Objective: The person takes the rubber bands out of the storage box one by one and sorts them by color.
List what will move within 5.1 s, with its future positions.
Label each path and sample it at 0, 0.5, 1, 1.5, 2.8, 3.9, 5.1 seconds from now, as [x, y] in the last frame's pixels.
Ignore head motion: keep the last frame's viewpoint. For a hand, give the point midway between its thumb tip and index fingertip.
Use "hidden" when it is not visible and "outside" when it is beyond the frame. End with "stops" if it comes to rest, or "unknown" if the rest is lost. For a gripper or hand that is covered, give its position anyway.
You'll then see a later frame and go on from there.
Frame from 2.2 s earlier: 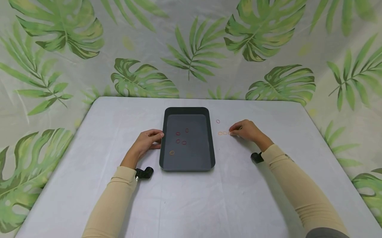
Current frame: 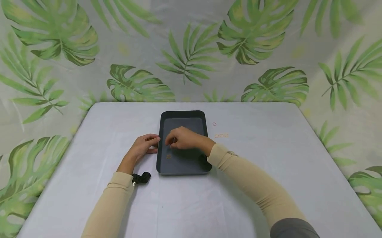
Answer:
orange rubber band: [169, 156] [169, 156] [169, 157] [170, 157] [239, 130] [234, 136] [232, 136]
right hand: [172, 145] [170, 155] [171, 158] [172, 156] [241, 128] [236, 135] [234, 135]

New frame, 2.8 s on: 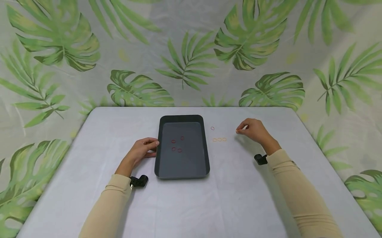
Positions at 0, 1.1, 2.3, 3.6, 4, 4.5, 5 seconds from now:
orange rubber band: [236, 134] [232, 140] [230, 139] stops
right hand: [239, 131] [234, 138] [231, 138] [230, 138] [224, 130] [195, 124] [183, 129]

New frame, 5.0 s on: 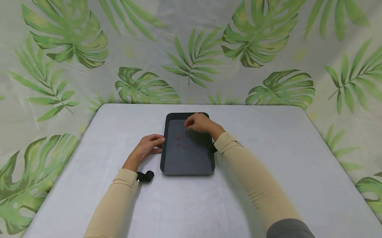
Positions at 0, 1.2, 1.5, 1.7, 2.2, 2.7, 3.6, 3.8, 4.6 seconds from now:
red rubber band: [187, 136] [187, 136] [188, 135] [188, 135] [188, 135] [187, 134] [210, 128] [215, 126] [228, 124]
right hand: [189, 127] [190, 134] [190, 134] [190, 134] [191, 135] [188, 133] [212, 129] [218, 126] [231, 122]

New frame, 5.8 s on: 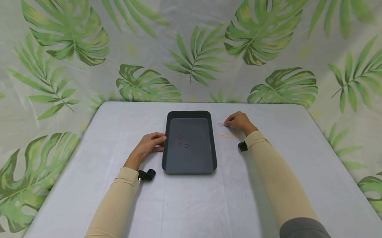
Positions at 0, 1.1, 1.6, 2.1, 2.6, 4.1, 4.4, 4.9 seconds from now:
right hand: [228, 124] [228, 123] [228, 124] [227, 121] [209, 116] [182, 135] stops

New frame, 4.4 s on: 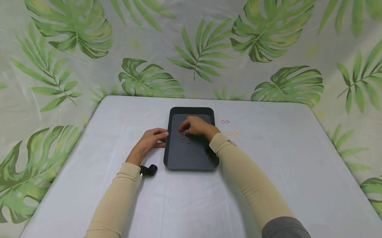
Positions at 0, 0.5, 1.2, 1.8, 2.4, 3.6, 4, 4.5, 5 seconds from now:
red rubber band: [182, 133] [183, 133] [183, 133] [184, 133] [189, 123] [236, 115] [235, 117] [233, 120] [232, 122]
right hand: [185, 132] [185, 133] [187, 134] [187, 132] [190, 123] [239, 114] [238, 116] [235, 118] [235, 120]

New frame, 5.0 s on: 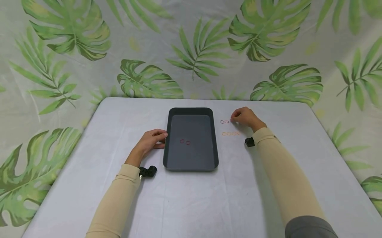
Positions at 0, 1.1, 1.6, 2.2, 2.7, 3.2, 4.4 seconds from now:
right hand: [234, 119] [233, 120] [233, 119] [233, 118] [216, 111] [187, 125] [185, 139]

